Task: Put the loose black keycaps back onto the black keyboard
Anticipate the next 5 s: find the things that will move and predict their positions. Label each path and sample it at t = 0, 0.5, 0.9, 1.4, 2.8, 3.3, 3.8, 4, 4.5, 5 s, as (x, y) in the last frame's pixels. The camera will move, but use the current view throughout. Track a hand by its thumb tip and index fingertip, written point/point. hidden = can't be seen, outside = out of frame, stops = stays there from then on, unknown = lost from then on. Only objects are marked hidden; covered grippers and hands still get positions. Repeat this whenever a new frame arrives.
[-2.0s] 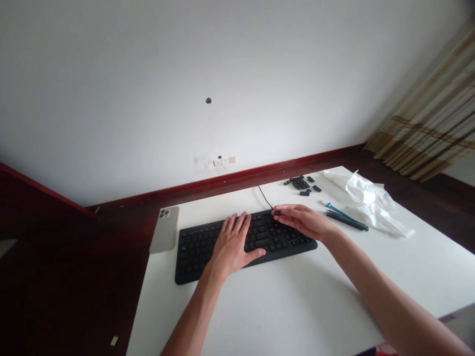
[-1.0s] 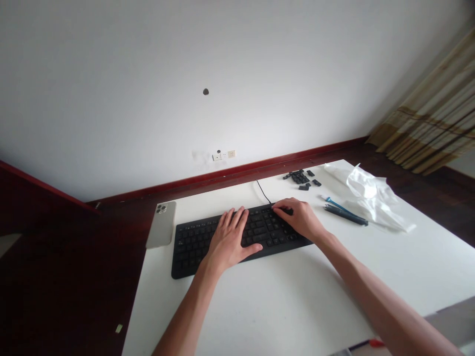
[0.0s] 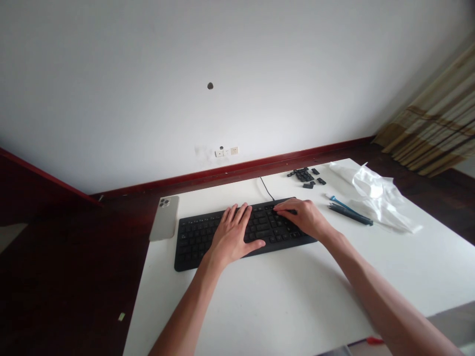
small black keycap: (289, 175) (289, 175) (289, 175) (289, 175) (289, 175) (289, 175) (289, 175) (289, 174) (289, 175) (272, 202)
right hand: (281, 210)/(275, 211) (282, 214)/(272, 213) (282, 217)/(273, 216) (279, 218)/(275, 221) (276, 247)/(270, 242) (295, 177)/(289, 173) (292, 176)/(286, 173) (291, 175)/(286, 173) (292, 175)/(287, 175) (275, 204)/(271, 204)

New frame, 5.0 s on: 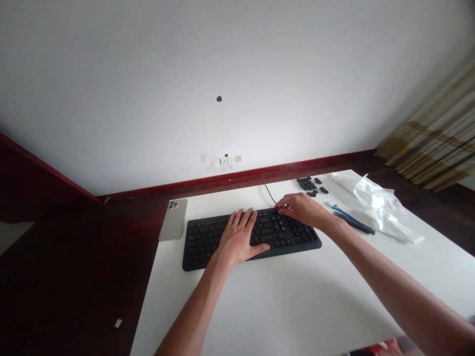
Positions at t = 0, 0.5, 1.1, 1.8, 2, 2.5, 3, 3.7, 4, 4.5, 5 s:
small black keycap: (278, 208) (272, 212) (277, 211) (272, 210) (272, 210) (269, 211) (269, 212) (269, 212) (269, 213) (272, 215) (296, 213)
right hand: (280, 210)/(276, 210) (276, 213)/(270, 214) (282, 211)/(278, 214) (277, 211)/(272, 212) (277, 211)/(272, 211) (275, 212)/(271, 215) (276, 212)/(271, 215) (276, 213)/(270, 216) (277, 217)/(270, 217) (277, 215)/(271, 217) (301, 214)/(293, 213)

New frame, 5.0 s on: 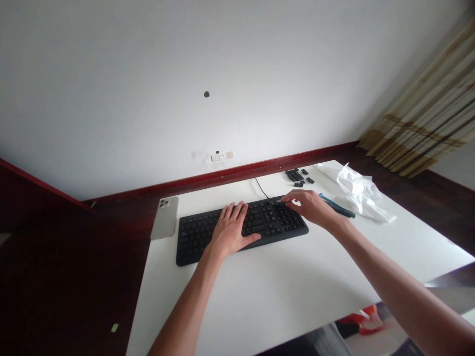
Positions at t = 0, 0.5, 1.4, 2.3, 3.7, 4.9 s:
small black keycap: (283, 202) (274, 200) (271, 201) (273, 202) (273, 205) (267, 202)
right hand: (288, 203)/(281, 203) (278, 200)/(273, 202) (274, 202)/(272, 204) (275, 205)/(270, 203) (277, 205)/(273, 207) (271, 202)/(266, 204)

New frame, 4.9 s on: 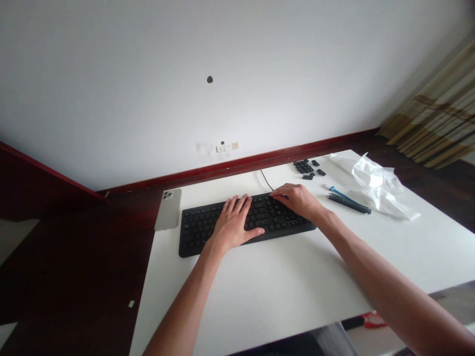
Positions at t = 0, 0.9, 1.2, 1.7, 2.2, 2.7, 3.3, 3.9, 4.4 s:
right hand: (276, 195)/(271, 197) (277, 202)/(274, 203) (277, 201)/(271, 198) (281, 194)/(271, 193) (268, 204)/(260, 199) (270, 201)/(263, 198) (274, 199)/(265, 199) (294, 182)/(287, 182) (289, 185)/(282, 186)

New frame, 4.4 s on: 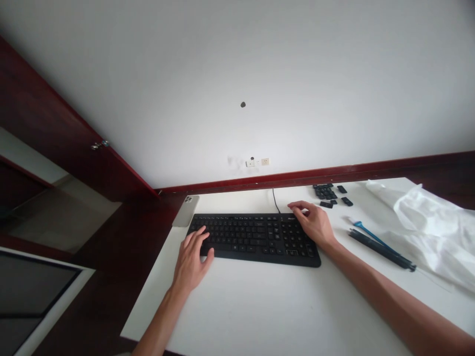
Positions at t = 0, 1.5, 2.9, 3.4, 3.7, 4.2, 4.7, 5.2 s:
wide black keycap: (326, 205) (326, 205) (326, 205) (314, 212) hidden hidden hidden hidden
left hand: (210, 247)/(211, 234) (388, 354)/(380, 342) (268, 221)/(268, 224) stops
right hand: (294, 208)/(288, 208) (296, 209)/(289, 209) (325, 200)/(325, 199) (316, 212)/(315, 211) (302, 247)/(302, 247) (295, 249)/(295, 251) (297, 249)/(294, 251) (300, 251)/(294, 252)

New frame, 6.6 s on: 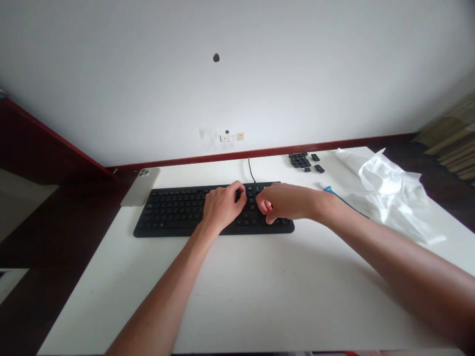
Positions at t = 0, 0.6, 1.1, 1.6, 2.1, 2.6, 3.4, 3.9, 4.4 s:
small black keycap: (307, 170) (307, 170) (307, 170) (307, 170) (309, 169) (297, 180) (280, 200) (282, 215) (283, 213)
right hand: (271, 221)/(268, 217) (270, 221)/(268, 213) (281, 213)/(280, 206) unknown

